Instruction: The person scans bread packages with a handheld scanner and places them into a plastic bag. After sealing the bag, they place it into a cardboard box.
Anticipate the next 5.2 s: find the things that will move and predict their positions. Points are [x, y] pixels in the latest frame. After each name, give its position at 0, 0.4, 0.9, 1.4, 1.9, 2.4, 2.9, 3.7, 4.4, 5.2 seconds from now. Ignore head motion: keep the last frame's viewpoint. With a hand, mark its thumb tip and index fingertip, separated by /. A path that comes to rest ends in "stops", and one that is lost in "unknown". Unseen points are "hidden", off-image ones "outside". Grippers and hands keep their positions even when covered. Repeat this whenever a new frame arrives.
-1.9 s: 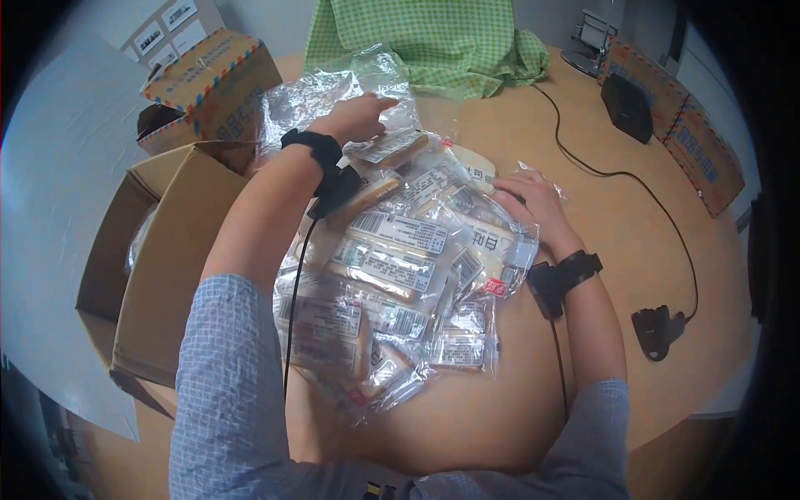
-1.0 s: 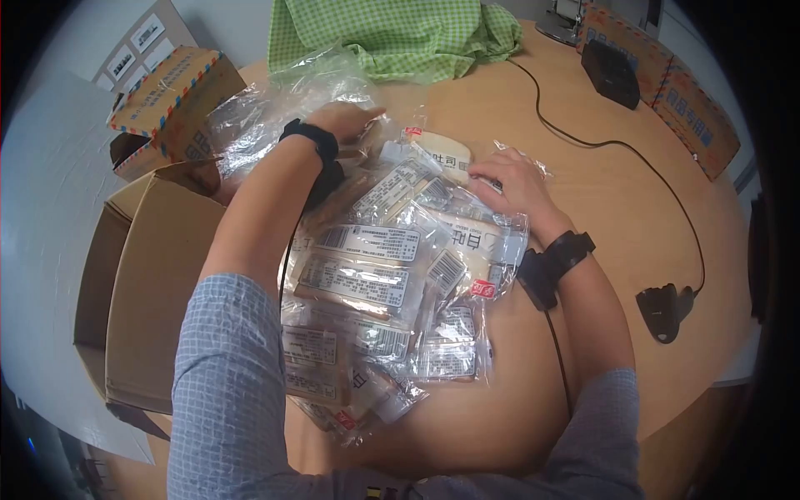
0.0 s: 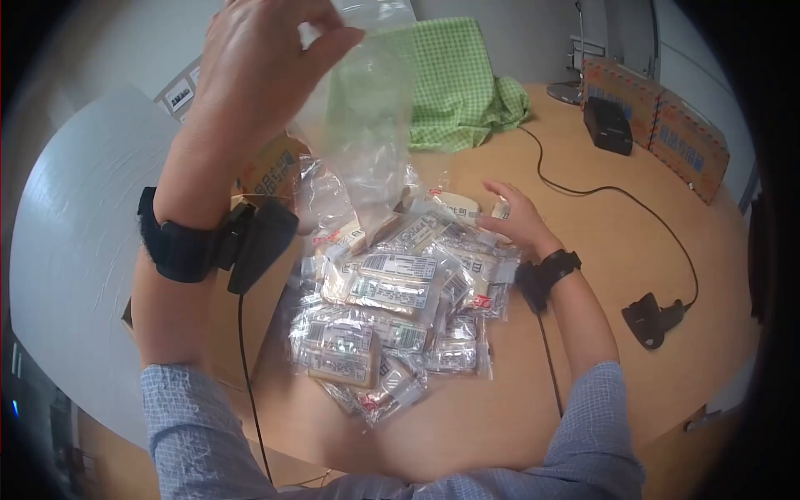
clear zip bag with red seal line: [360, 112] [523, 219] [529, 284] [532, 302] [531, 296] [525, 312] [526, 321] [551, 268] [532, 268] [519, 287]
wrapped white bread slice: [481, 272] [481, 272] [481, 272] [481, 272] [481, 272] [481, 272] [481, 272] [469, 271] [369, 235] [528, 342]
left hand: [400, 33]/[381, 34] [529, 136]/[517, 61] [464, 357]/[487, 327] [464, 384]/[474, 368] [450, 364]/[453, 357] [454, 369]/[456, 357] [438, 333]/[441, 328] [484, 302]/[480, 272] [339, 257]/[337, 234] [506, 367]/[523, 368]
right hand: [483, 219]/[487, 185] [511, 265]/[499, 249] [584, 277]/[582, 288] [581, 280]/[580, 277] [578, 282]/[586, 264] [537, 364]/[533, 335] [562, 322]/[563, 315] [593, 291]/[594, 279] [577, 293]/[581, 288] [561, 310]/[564, 304]

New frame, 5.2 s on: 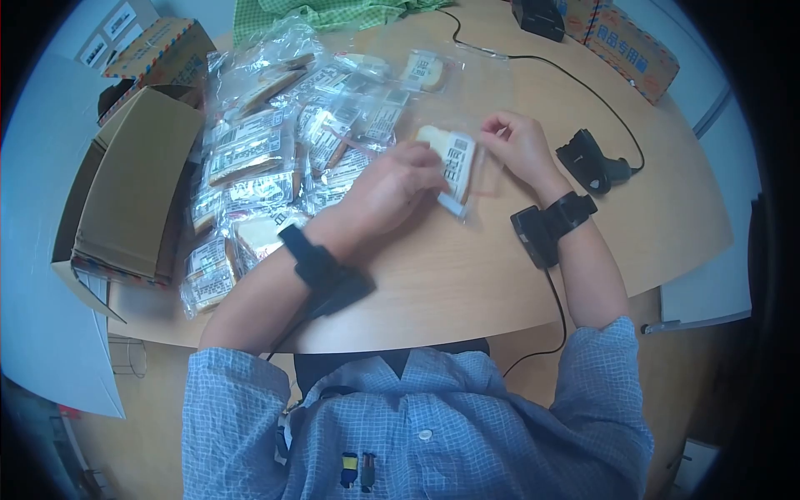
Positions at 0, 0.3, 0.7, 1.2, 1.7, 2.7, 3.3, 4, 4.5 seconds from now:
clear zip bag with red seal line: [431, 115] [439, 109] [450, 110] [452, 106] [460, 116] [459, 101] [453, 100] [467, 91] [466, 109]
wrapped white bread slice: [448, 162] [465, 139] [483, 110] [513, 72] stops
wrapped white bread slice: [424, 70] [424, 70] [424, 70] [424, 70] [424, 70] outside [452, 56] [467, 63] [467, 63]
left hand: [425, 190]/[446, 188] [442, 164]/[429, 150] [459, 160]/[446, 146] [483, 162]/[479, 144] [353, 67]/[366, 68] [313, 1]/[320, 1] [425, 109]/[427, 102] [445, 116]/[436, 104] [395, 149]/[407, 115]
right hand: [483, 137]/[486, 132] [480, 142]/[481, 136] [490, 131]/[493, 128] [498, 128]/[499, 125] [528, 104]/[530, 103] [503, 112]/[512, 112] [499, 116]/[503, 113] [503, 117]/[506, 114] [508, 116]/[511, 114]

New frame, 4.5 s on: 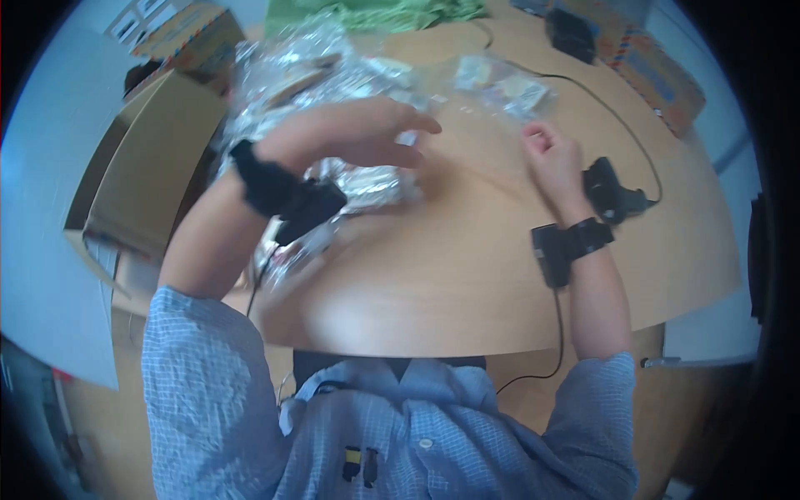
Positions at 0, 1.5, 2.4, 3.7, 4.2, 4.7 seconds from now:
clear zip bag with red seal line: [488, 125] [498, 120] [492, 154] [482, 142] [486, 149] [496, 134]
wrapped white bread slice: hidden [468, 160] [433, 253] [476, 179] [508, 161] [509, 138]
left hand: [412, 159]/[427, 127] [456, 119]/[463, 127] [449, 219]/[457, 215] [483, 178]/[466, 136] [483, 187]/[510, 159] [488, 161]/[506, 139]
right hand: [529, 137]/[532, 135] [527, 161]/[529, 160] [520, 211]/[527, 200] [514, 150]/[516, 146] [537, 127]/[549, 114] [538, 145]/[553, 124]

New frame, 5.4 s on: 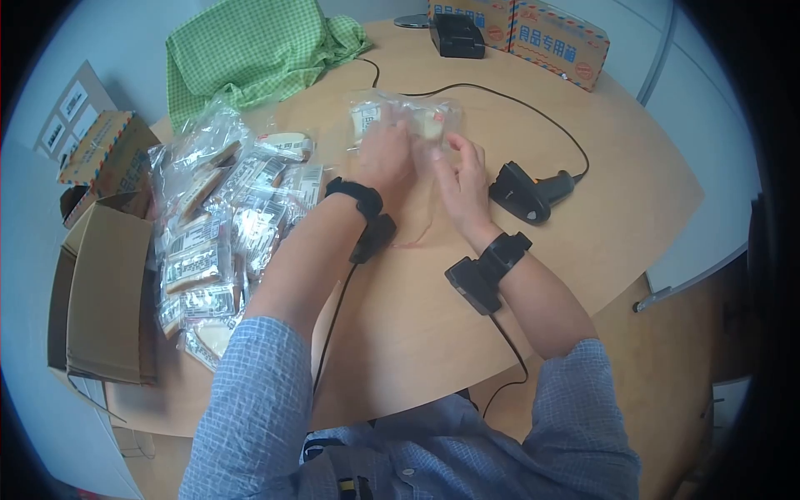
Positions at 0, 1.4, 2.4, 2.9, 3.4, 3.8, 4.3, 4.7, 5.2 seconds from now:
clear zip bag with red seal line: [400, 162] [382, 182] [382, 187] [385, 186] [380, 185] [378, 179] [382, 184] [383, 182] [378, 192]
wrapped white bread slice: [194, 256] [194, 256] [194, 256] [194, 256] [179, 232] [377, 223] [355, 146] [360, 127] [360, 127]
left hand: [422, 148]/[408, 110] [331, 258]/[335, 235] [210, 362]/[213, 342] [202, 358]/[207, 332] [146, 282]/[151, 264] [337, 242]/[348, 247] [342, 172]/[350, 167] [374, 163]/[377, 162] [268, 275]/[272, 236]
right hand: [433, 156]/[451, 134] [445, 157]/[439, 152] [441, 158]/[441, 152] [439, 160]/[439, 155] [426, 161]/[436, 162] [426, 160]/[438, 165] [425, 161]/[436, 167] [423, 163]/[435, 169] [430, 158]/[438, 162]

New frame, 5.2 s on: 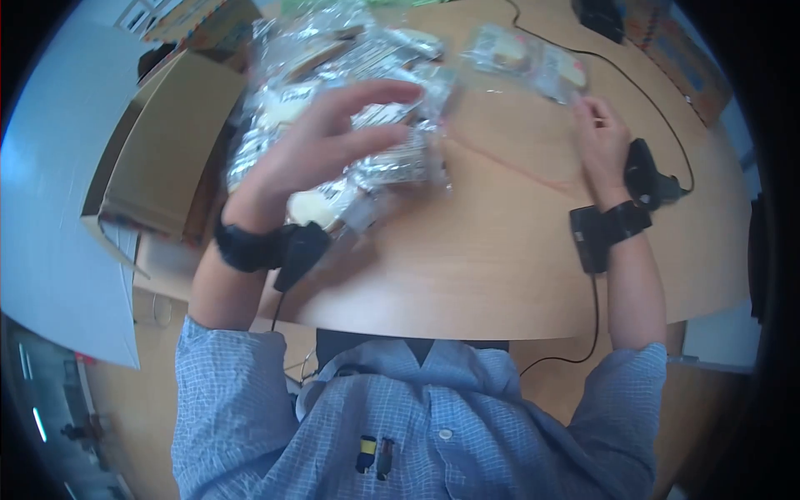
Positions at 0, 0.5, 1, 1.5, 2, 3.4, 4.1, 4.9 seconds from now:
clear zip bag with red seal line: [515, 110] [518, 116] [522, 100] [529, 99] [528, 99] [516, 105] [526, 94] [540, 93]
wrapped white bread slice: [310, 149] [317, 144] [443, 209] [520, 111] [522, 66] [508, 44] stops
wrapped white bread slice: [328, 209] [328, 209] [328, 209] [328, 209] [328, 209] [326, 199] [522, 184] [554, 68]
left hand: [402, 131]/[415, 96] [271, 176]/[284, 147] [363, 189]/[376, 198] [487, 99]/[496, 110] [521, 87]/[525, 92] [290, 237]/[312, 179] [494, 147]/[507, 164] [549, 76]/[553, 74]

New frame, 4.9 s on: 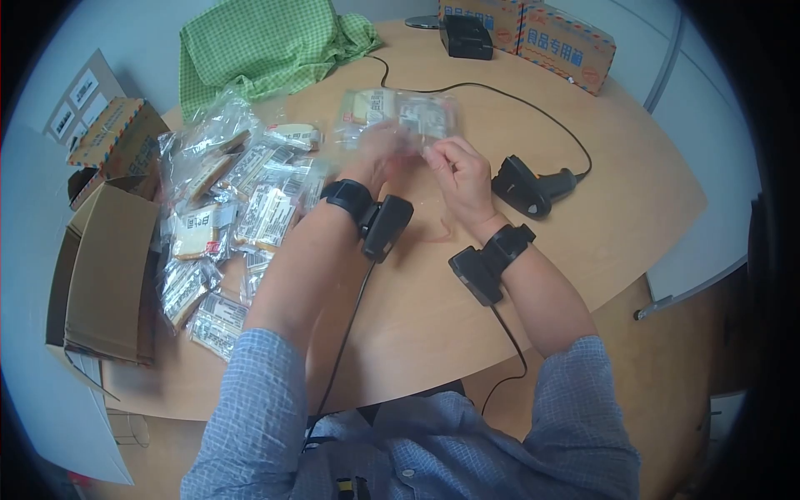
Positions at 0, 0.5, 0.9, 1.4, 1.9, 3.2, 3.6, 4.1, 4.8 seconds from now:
clear zip bag with red seal line: [394, 160] [389, 156] [386, 160] [380, 178] [389, 246] [422, 195] [72, 163] [26, 287] [83, 319]
left hand: [410, 131]/[414, 128] [425, 128]/[432, 124] [345, 206]/[343, 189] [294, 206]/[293, 205] [298, 262]/[338, 231] [403, 170]/[383, 140] [57, 183]/[49, 161] [24, 275]/[14, 276] [75, 324]/[75, 299]
right hand: [427, 152]/[432, 155] [426, 153]/[429, 155] [424, 154]/[430, 156] [422, 176]/[429, 175] [485, 258]/[471, 238] [467, 179]/[469, 168] [458, 191]/[455, 198] [430, 168]/[442, 181] [383, 155]/[397, 161]

